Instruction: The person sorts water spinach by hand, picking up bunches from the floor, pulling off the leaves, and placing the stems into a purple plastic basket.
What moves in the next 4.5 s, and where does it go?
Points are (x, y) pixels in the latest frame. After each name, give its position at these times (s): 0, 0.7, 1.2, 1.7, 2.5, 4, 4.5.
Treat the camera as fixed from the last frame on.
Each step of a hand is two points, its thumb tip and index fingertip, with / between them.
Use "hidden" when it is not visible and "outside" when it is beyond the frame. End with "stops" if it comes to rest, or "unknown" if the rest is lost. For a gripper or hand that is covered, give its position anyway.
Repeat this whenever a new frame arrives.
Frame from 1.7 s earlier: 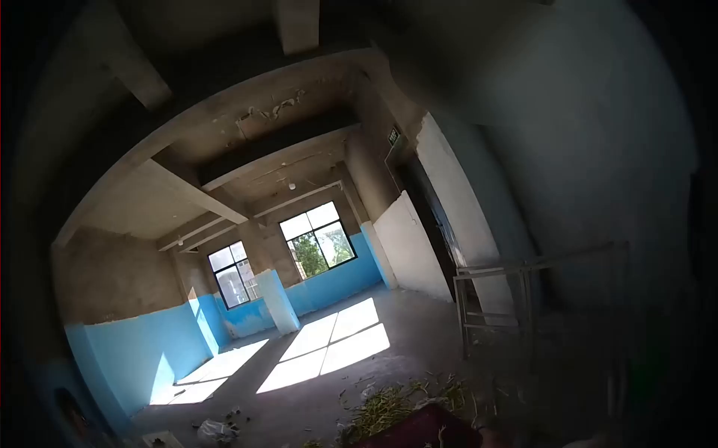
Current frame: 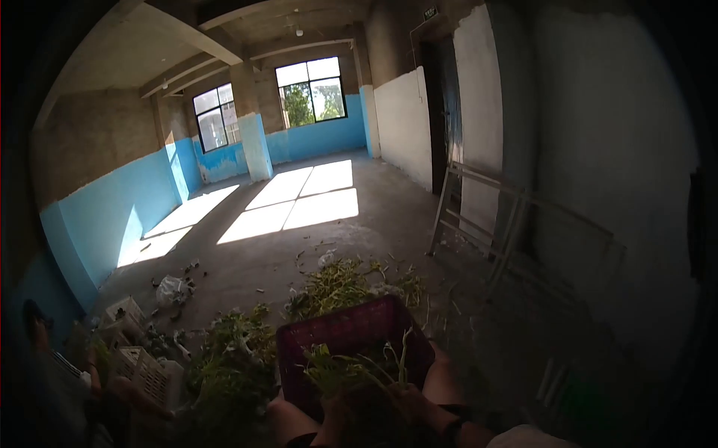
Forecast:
bunch of stripped water spinach stems: (394, 367) (397, 383) stops

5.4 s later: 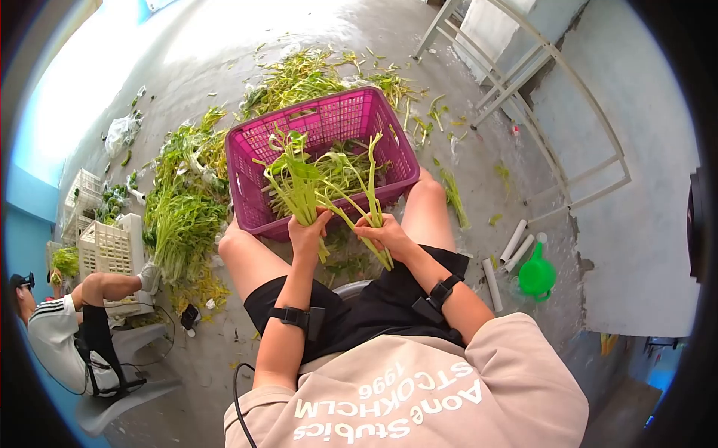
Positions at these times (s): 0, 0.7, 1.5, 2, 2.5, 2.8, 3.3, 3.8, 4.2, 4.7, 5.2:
leafy water spinach bunch: (298, 193) (310, 199) (307, 190) (314, 190) (286, 197) (307, 197) (333, 197) (333, 198) (280, 198) (294, 199) (297, 196)
left hand: (328, 212)/(323, 210) (332, 217)/(329, 214) (326, 214)/(323, 214) (333, 215)/(330, 217) (307, 208)/(307, 208) (322, 211)/(321, 204) (349, 225)/(348, 221) (352, 228)/(350, 226) (301, 206)/(301, 208) (311, 208)/(310, 209) (314, 209)/(315, 209)
right hand: (357, 228)/(357, 228) (355, 230)/(357, 229) (350, 236)/(354, 233) (352, 234)/(355, 232) (353, 230)/(355, 232) (372, 204)/(366, 213) (358, 219)/(362, 220) (356, 225)/(356, 225) (363, 218)/(361, 217) (365, 216)/(359, 219) (355, 233)/(357, 228)

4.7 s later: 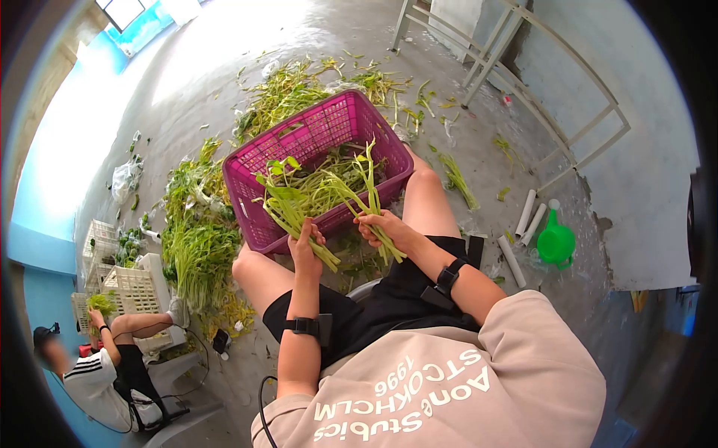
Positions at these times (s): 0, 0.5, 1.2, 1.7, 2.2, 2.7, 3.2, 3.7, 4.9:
leafy water spinach bunch: (292, 214) (293, 211) (280, 216) (289, 217) (337, 210) (291, 214) (286, 218) (310, 207) (306, 206)
left hand: (308, 220)/(309, 221) (312, 220)/(313, 220) (298, 220)/(298, 220) (300, 222)/(302, 216) (357, 235)/(356, 228) (312, 218)/(313, 219) (306, 219)/(306, 215) (324, 221)/(328, 215) (327, 219)/(325, 226)
right hand: (361, 218)/(357, 222) (354, 237)/(356, 231) (355, 232)/(357, 232) (358, 223)/(362, 223) (360, 215)/(360, 215) (362, 218)/(360, 218) (356, 234)/(355, 232) (361, 213)/(358, 213) (374, 204)/(369, 205)

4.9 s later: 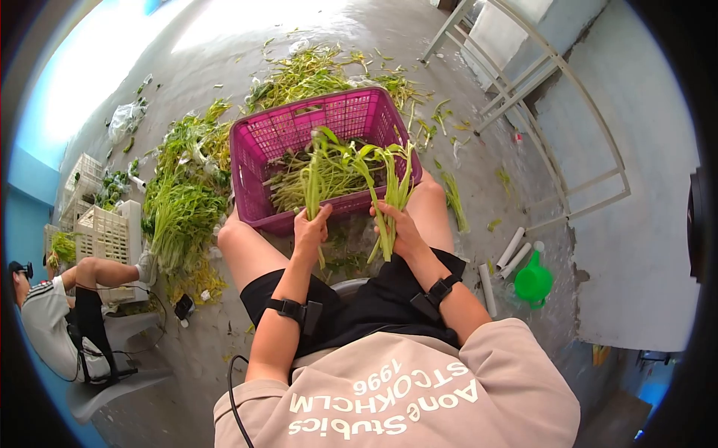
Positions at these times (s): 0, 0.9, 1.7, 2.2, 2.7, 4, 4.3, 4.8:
leafy water spinach bunch: (313, 188) (293, 185) (301, 192) (278, 197) (303, 185) (308, 187) (329, 192) (355, 200)
bunch of stripped water spinach stems: (390, 199) hidden (373, 206) (375, 204) (379, 203) (373, 208) (387, 200) (383, 200)
left hand: (331, 206)/(327, 213) (315, 201)/(316, 198) (318, 204)/(321, 201) (299, 200)/(302, 202) (321, 204)/(322, 202) (322, 203)/(325, 202) (336, 209)/(344, 205) (363, 229)/(367, 228)

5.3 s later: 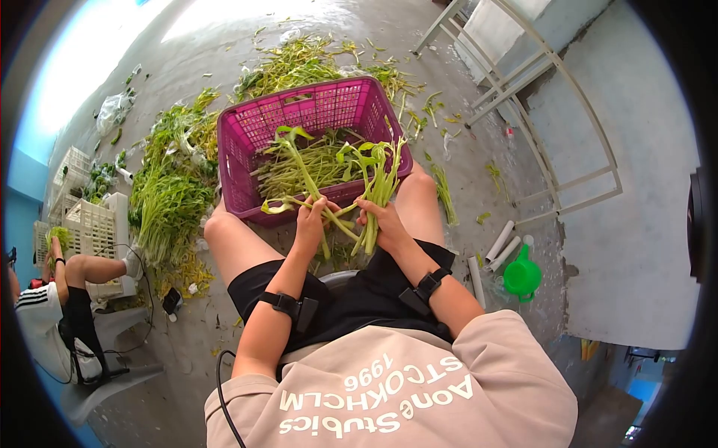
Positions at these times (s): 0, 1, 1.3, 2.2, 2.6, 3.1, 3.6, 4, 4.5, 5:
leafy water spinach bunch: (309, 185) (314, 191) (289, 185) (300, 186) (308, 181) (348, 197) (301, 188) (291, 185) (308, 186) (307, 182)
bunch of stripped water spinach stems: (378, 190) (352, 198) (385, 194) (352, 194) (369, 191) (375, 187) (382, 188) (373, 190) (355, 198) (357, 198)
left hand: (323, 198)/(329, 205) (335, 203)/(332, 201) (313, 193)/(315, 194) (319, 193)/(326, 192) (318, 196)/(327, 188) (353, 219)/(356, 213) (318, 201)/(318, 202) (313, 194)/(316, 198) (334, 202)/(334, 207) (329, 201)/(330, 203)
right hand: (360, 202)/(361, 201) (339, 221)/(341, 217) (365, 200)/(368, 203) (337, 221)/(340, 214) (352, 208)/(355, 206) (356, 201)/(357, 201) (365, 197)/(365, 195) (359, 202)/(357, 200) (342, 220)/(342, 217) (345, 217)/(344, 217)

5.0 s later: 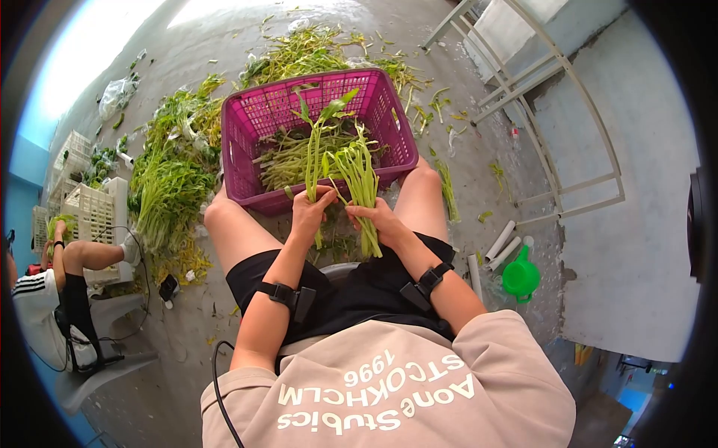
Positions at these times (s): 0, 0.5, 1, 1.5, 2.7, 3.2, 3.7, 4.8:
leafy water spinach bunch: (312, 170) (283, 174) (314, 173) (351, 180) (290, 172) (273, 161) (289, 155) (298, 153)
bunch of stripped water spinach stems: (362, 189) (367, 185) (353, 194) (380, 180) (380, 177) (381, 174) (364, 177) (362, 178)
left hand: (334, 191)/(335, 193) (302, 178)/(306, 189) (332, 189)/(333, 194) (352, 208)/(349, 212) (303, 181)/(309, 185) (297, 175)/(298, 173) (309, 182)/(308, 174) (316, 181)/(314, 175)
right hand: (349, 208)/(348, 207) (353, 203)/(352, 204) (344, 215)/(343, 214) (359, 194)/(361, 193) (359, 196)/(361, 193) (360, 197)/(364, 192) (349, 208)/(353, 204) (349, 210)/(353, 205)

